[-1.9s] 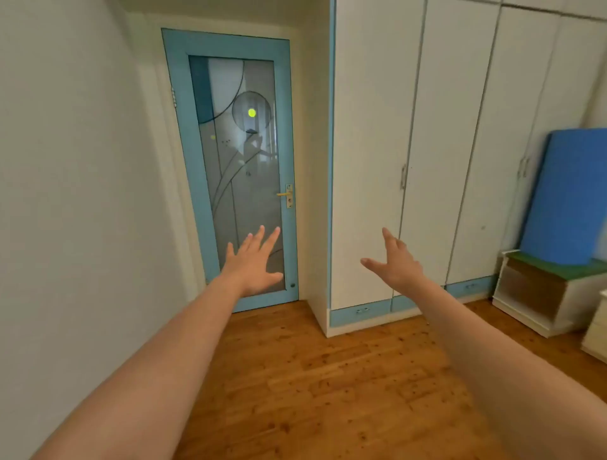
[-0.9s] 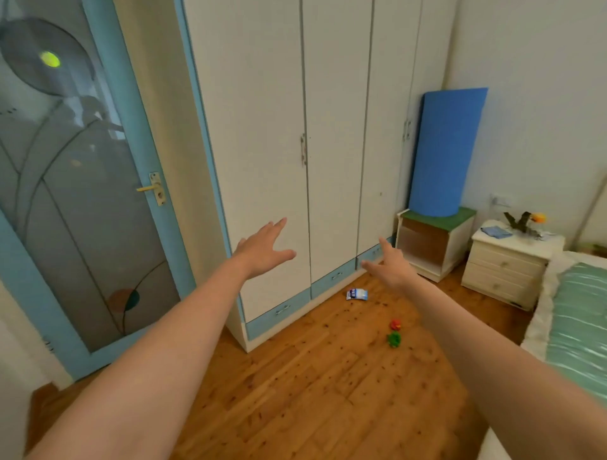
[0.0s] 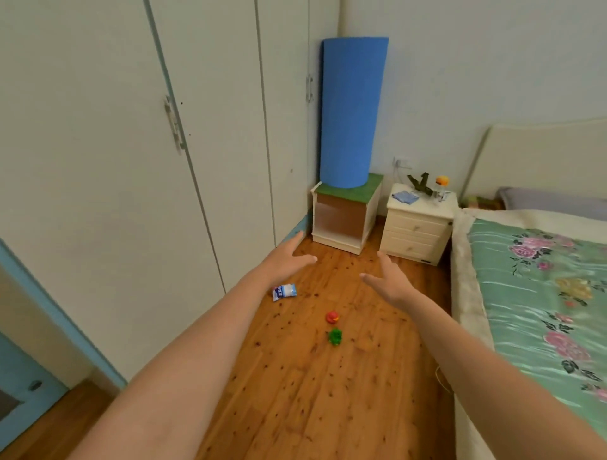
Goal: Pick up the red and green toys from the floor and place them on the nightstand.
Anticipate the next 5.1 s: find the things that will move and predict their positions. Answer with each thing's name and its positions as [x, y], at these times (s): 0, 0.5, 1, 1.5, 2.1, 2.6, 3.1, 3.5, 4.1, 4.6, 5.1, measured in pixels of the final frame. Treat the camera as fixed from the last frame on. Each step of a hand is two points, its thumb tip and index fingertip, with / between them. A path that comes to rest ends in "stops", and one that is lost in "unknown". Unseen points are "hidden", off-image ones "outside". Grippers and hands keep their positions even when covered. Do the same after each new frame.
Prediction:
red rubber duck toy: [332, 318] [332, 318] [332, 318] [332, 318] [332, 318] [332, 318] [334, 318] [336, 314] [344, 261] [356, 200] [365, 163]
green frog toy: [335, 337] [335, 337] [335, 337] [335, 337] [335, 337] [335, 337] [334, 336] [335, 333] [357, 279] [374, 214] [390, 174]
left hand: [318, 255]/[304, 228] [316, 231]/[305, 216] [346, 205]/[337, 195] [341, 218]/[337, 211] [338, 243]/[338, 236] [336, 294]/[335, 286] [333, 321]/[337, 313] [335, 315]/[336, 310] [344, 261]/[344, 256] [357, 200]/[358, 194] [364, 161]/[366, 158]
right hand: [358, 272]/[377, 248] [354, 245]/[371, 233] [368, 219]/[379, 214] [361, 229]/[372, 225] [352, 249]/[361, 249] [339, 302]/[344, 298] [331, 334]/[333, 328] [334, 329]/[334, 326] [354, 275]/[354, 272] [371, 210]/[373, 206] [388, 165]/[391, 165]

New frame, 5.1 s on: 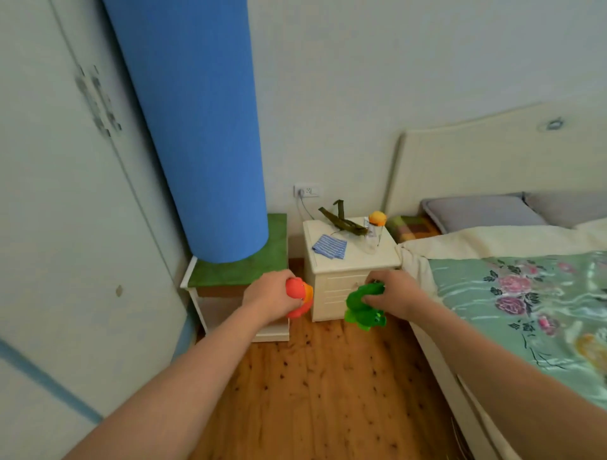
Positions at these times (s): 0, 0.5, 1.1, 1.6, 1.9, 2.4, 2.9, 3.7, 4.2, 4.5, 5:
red rubber duck toy: [300, 295] [309, 266] [346, 232] [341, 230] [342, 245] [357, 260] [391, 255] [371, 252] [376, 254] [375, 249] [372, 251]
green frog toy: [365, 306] [383, 275] [388, 226] [373, 224] [360, 238] [375, 255] [398, 245] [386, 242] stops
left hand: [301, 298]/[299, 280] [316, 264]/[305, 249] [351, 227]/[341, 220] [346, 226]/[339, 222] [345, 240]/[339, 238] [360, 254]/[353, 252] [393, 249]/[385, 247] [375, 247]/[366, 243] [378, 248]/[372, 243] [375, 242]/[367, 238] [348, 221]/[330, 209]
right hand: [361, 296]/[364, 287] [378, 262]/[380, 251] [386, 218]/[387, 214] [372, 218]/[372, 214] [360, 233]/[361, 229] [375, 248]/[376, 246] [398, 240]/[399, 236] [387, 237]/[388, 233] [384, 240]/[386, 236] [386, 227]/[389, 226] [356, 198]/[355, 186]

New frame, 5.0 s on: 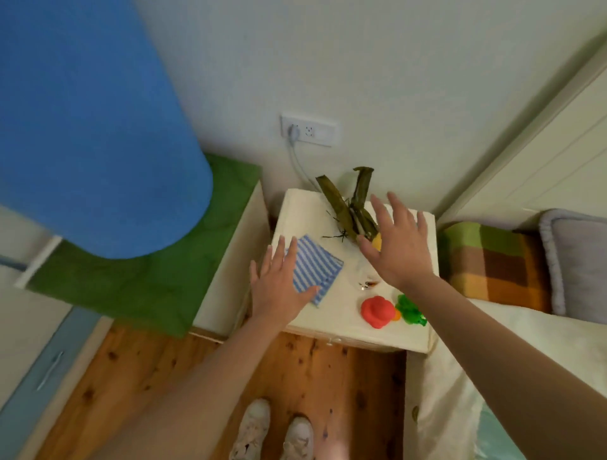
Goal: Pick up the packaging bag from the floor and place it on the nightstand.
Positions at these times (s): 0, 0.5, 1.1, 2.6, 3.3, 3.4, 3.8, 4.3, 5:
blue and white packaging bag: hidden outside outside outside outside outside outside [237, 240] [348, 200]
left hand: [320, 279]/[290, 231] [54, 354]/outside outside outside outside outside outside [257, 272]/[211, 205] [356, 234]/[328, 184]
right hand: [359, 231]/[373, 191] [54, 306]/[34, 241] outside outside outside outside outside/[24, 359] [252, 286]/[276, 252] [357, 239]/[370, 221]

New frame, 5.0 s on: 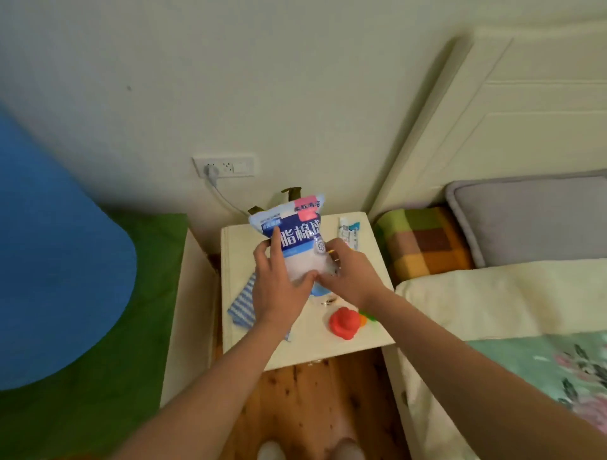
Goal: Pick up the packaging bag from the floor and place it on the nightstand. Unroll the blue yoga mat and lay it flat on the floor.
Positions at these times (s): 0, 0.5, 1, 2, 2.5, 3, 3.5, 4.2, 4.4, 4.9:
blue and white packaging bag: [297, 239] [389, 176] [379, 239] [368, 253] stops
left hand: [314, 267]/[272, 226] [398, 199]/[364, 154] [384, 253]/[362, 226] [357, 179]/[324, 159] [133, 90]/[37, 45] unknown
right hand: [315, 272]/[322, 250] [396, 203]/[404, 189] [382, 257]/[387, 253] [358, 181]/[366, 165] [155, 74]/[172, 26] unknown

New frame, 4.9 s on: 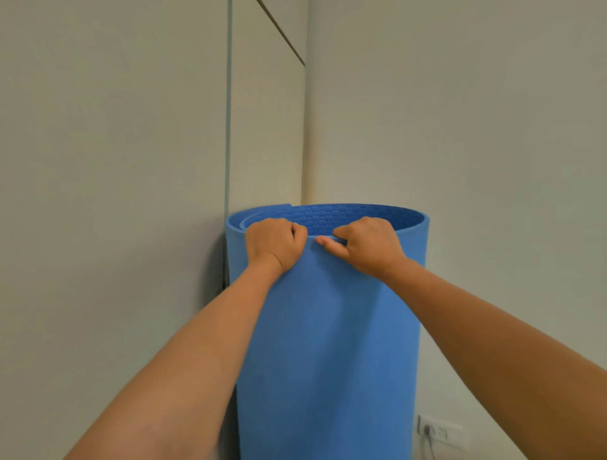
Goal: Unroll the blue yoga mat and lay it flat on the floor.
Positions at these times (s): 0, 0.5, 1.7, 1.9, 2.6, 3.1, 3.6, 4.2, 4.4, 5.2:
blue yoga mat: [328, 337] outside hidden hidden hidden hidden hidden hidden hidden hidden
left hand: [296, 224]/[288, 247] [311, 247]/[284, 295] unknown
right hand: [322, 237]/[360, 246] [395, 309]/[578, 367] unknown

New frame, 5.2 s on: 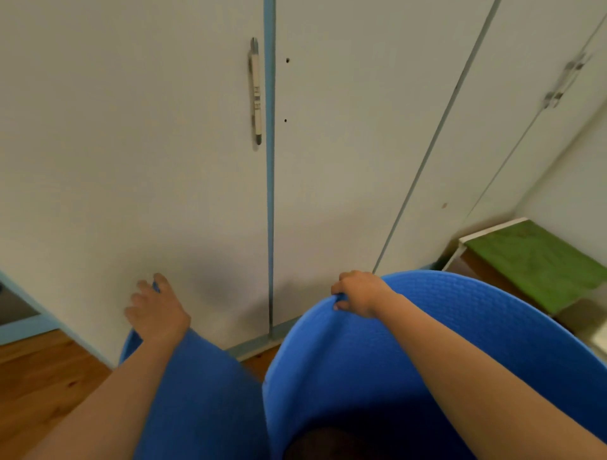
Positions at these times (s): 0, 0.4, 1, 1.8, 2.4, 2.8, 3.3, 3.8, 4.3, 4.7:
blue yoga mat: [389, 379] [394, 357] [509, 389] [605, 417] [465, 430] outside outside outside outside outside
left hand: [176, 308]/[150, 279] [215, 283]/[210, 285] [274, 229]/[268, 200] [418, 215]/[423, 219] [431, 209]/[425, 214] [351, 261]/[361, 244] [254, 408]/[278, 390] outside outside outside
right hand: [334, 300]/[334, 294] [414, 257]/[416, 255] [485, 262]/[497, 242] [470, 237]/[473, 253] [434, 294]/[433, 289] [419, 365]/[412, 356] outside/[264, 439] outside unknown

